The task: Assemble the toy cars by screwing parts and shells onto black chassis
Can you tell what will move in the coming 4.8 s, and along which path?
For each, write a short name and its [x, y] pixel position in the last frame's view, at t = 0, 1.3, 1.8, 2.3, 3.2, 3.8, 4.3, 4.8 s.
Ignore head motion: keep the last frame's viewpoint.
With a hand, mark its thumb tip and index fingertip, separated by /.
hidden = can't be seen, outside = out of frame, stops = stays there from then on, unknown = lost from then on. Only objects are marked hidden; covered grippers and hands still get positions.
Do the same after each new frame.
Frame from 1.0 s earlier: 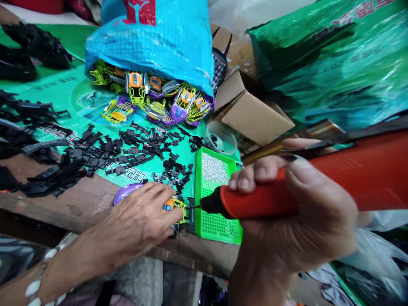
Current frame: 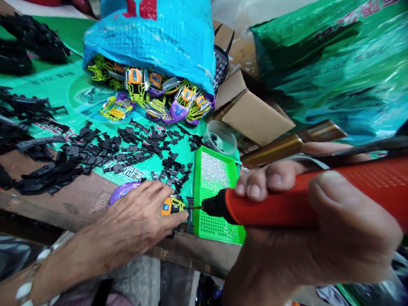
red electric screwdriver: [316, 200] [307, 204] [305, 205] hidden [395, 243] hidden [333, 238] [323, 231]
left hand: [169, 218]/[181, 214] [170, 219]/[180, 217] [168, 219]/[179, 215] [166, 216]/[179, 214] [164, 214]/[180, 209] [173, 226]/[192, 214] [173, 227]/[191, 214] [174, 223]/[191, 213]
right hand: [314, 175]/[315, 150] [323, 193]/[321, 163] [297, 181]/[305, 163] [296, 170]/[317, 162] [316, 216]/[311, 196] unknown

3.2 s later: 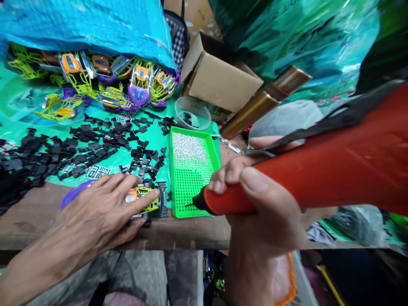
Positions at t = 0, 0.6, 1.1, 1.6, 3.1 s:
red electric screwdriver: [312, 170] [258, 172] [257, 177] [256, 175] [254, 152]
assembled purple and yellow toy car: [121, 199] [124, 200] [127, 201] [128, 200] [130, 202]
left hand: [132, 207]/[152, 197] [144, 215]/[163, 198] [145, 216]/[162, 199] [145, 213]/[163, 198] [147, 216]/[152, 194]

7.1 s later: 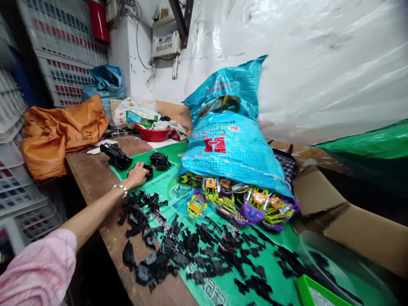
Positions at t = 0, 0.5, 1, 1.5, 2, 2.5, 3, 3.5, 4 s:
black toy car chassis: [143, 172] [188, 239] outside outside outside outside outside outside outside
purple and yellow car shell: [198, 204] [196, 203] [195, 203] [196, 214] [198, 304] outside outside [198, 302] [192, 284]
left hand: [151, 175]/[151, 169] [191, 229]/[197, 224] [202, 203]/[199, 195] [184, 213]/[193, 202] [201, 291]/[211, 260] outside outside/[222, 294] unknown

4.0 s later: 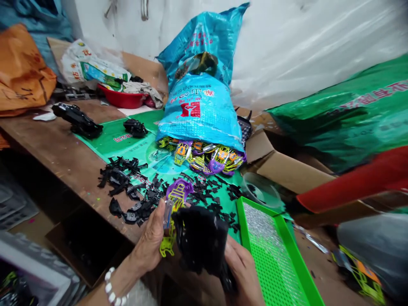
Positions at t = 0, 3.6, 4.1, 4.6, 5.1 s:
black toy car chassis: [201, 242] [215, 257] [173, 234] [182, 229] [186, 249]
purple and yellow car shell: [173, 212] [203, 240] [169, 210] [175, 217] [178, 233]
small black plastic clip: hidden hidden [214, 263] [205, 245] [214, 218]
right hand: [216, 237]/[200, 238] [203, 273]/[200, 245] [220, 268]/[219, 250] [216, 260]/[207, 243] [223, 222]/[221, 218]

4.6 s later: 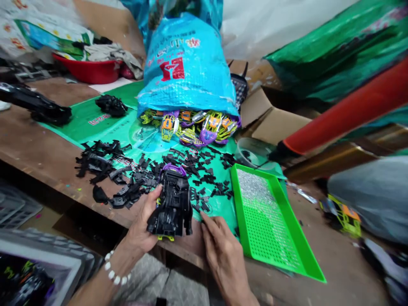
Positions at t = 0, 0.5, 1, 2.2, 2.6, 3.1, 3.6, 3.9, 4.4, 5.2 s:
black toy car chassis: [173, 206] [178, 224] [178, 250] [180, 261] [179, 263] [179, 267] [120, 235] [78, 216] [73, 215] [66, 215]
purple and yellow car shell: [164, 196] [170, 211] [170, 234] [172, 244] [172, 243] [170, 248] [122, 213] [79, 199] [72, 199] [62, 199]
small black plastic clip: [198, 217] [199, 193] [189, 204] hidden hidden hidden hidden hidden hidden hidden
left hand: [157, 196]/[160, 188] [166, 209]/[170, 202] [172, 216]/[189, 211] [178, 222]/[194, 227] [177, 224]/[190, 221] [176, 231]/[193, 219] [110, 210]/[131, 214] [68, 202]/[96, 196] unknown
right hand: [209, 228]/[200, 215] [210, 195]/[207, 191] [196, 211]/[190, 211] [192, 215]/[189, 224] [197, 211]/[194, 200] [185, 224]/[193, 228] [169, 198]/[168, 198] [153, 180]/[154, 189] [121, 171]/[120, 174] [96, 201]/[94, 200]

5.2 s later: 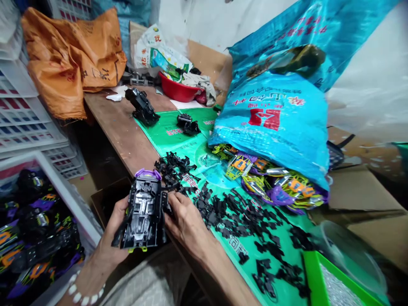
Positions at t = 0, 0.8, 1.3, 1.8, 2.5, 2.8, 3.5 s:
black toy car chassis: [143, 212] [144, 215] [145, 216] [206, 298] outside outside outside
purple and yellow car shell: [145, 196] [147, 198] [146, 197] [210, 252] [256, 292] [266, 305] outside
black plastic bumper piece: hidden [181, 219] [212, 240] [253, 268] [287, 305] outside outside
left hand: [137, 199]/[144, 195] [138, 200]/[148, 194] [132, 194]/[150, 191] [206, 251]/[205, 220] [257, 287]/[251, 265] outside/[266, 294] outside
right hand: [166, 211]/[161, 208] [197, 217]/[185, 215] [161, 208]/[159, 206] [270, 269]/[261, 269] outside outside outside

